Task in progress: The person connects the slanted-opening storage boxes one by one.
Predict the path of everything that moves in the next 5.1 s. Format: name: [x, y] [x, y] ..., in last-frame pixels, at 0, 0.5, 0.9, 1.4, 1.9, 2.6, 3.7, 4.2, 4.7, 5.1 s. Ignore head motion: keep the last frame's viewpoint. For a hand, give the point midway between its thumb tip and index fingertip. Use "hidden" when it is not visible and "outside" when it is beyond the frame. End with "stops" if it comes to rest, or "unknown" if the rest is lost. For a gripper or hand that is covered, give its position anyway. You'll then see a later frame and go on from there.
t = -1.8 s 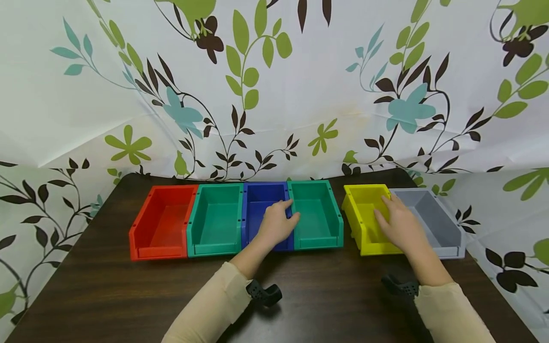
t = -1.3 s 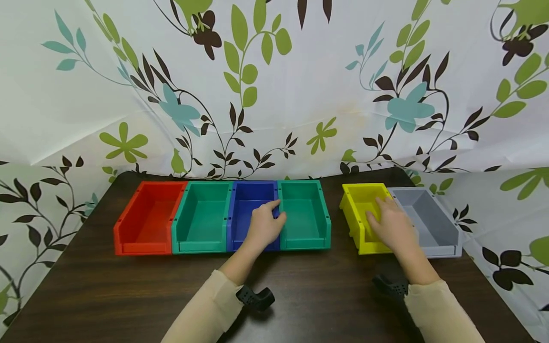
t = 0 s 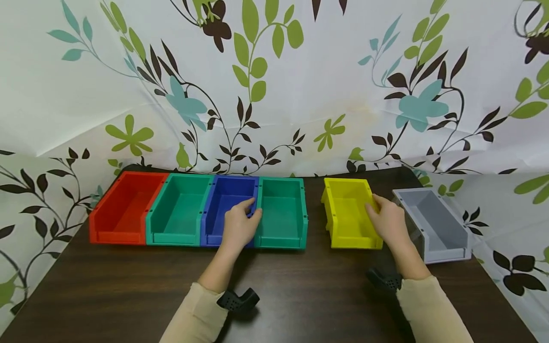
yellow storage box: [352, 212] [346, 206] [341, 197] [338, 195] [336, 195] [338, 195] [335, 197] [334, 199] stops
right hand: [374, 201] [371, 193] [363, 183] [359, 178] [356, 178] [317, 192] [309, 200] stops

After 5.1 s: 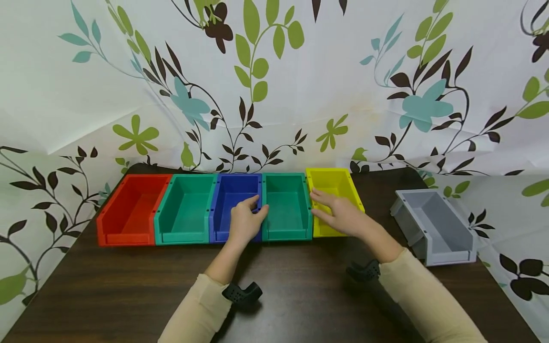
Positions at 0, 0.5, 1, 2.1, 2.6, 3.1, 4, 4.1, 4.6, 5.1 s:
green storage box: [187, 209] [187, 209] [187, 209] [187, 209] [186, 210] [174, 208] stops
blue storage box: [237, 208] [237, 208] [237, 208] [237, 208] [237, 209] [224, 209] stops
green storage box: [286, 207] [286, 207] [286, 207] [286, 208] [286, 208] [274, 209] stops
yellow storage box: [335, 202] [335, 204] [333, 204] [334, 207] [334, 207] [322, 209] stops
gray storage box: [435, 226] [435, 226] [435, 226] [435, 226] [437, 226] [432, 226] [386, 200] [383, 198] [375, 197] [375, 198]
left hand: [261, 201] [260, 202] [261, 201] [295, 199] [309, 197] [295, 200] stops
right hand: [309, 203] [307, 192] [306, 192] [379, 196] [441, 203] [456, 225] [407, 199] [404, 197] [395, 194] [396, 195]

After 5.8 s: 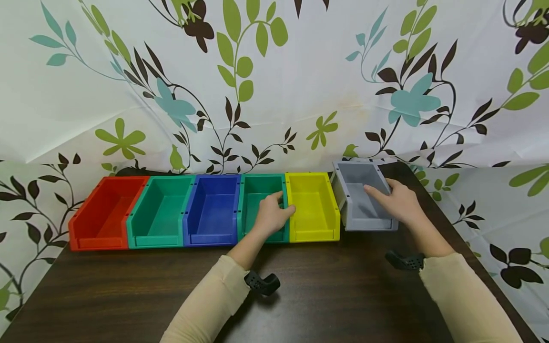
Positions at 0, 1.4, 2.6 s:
right hand: [378, 184] [342, 205] [336, 213]

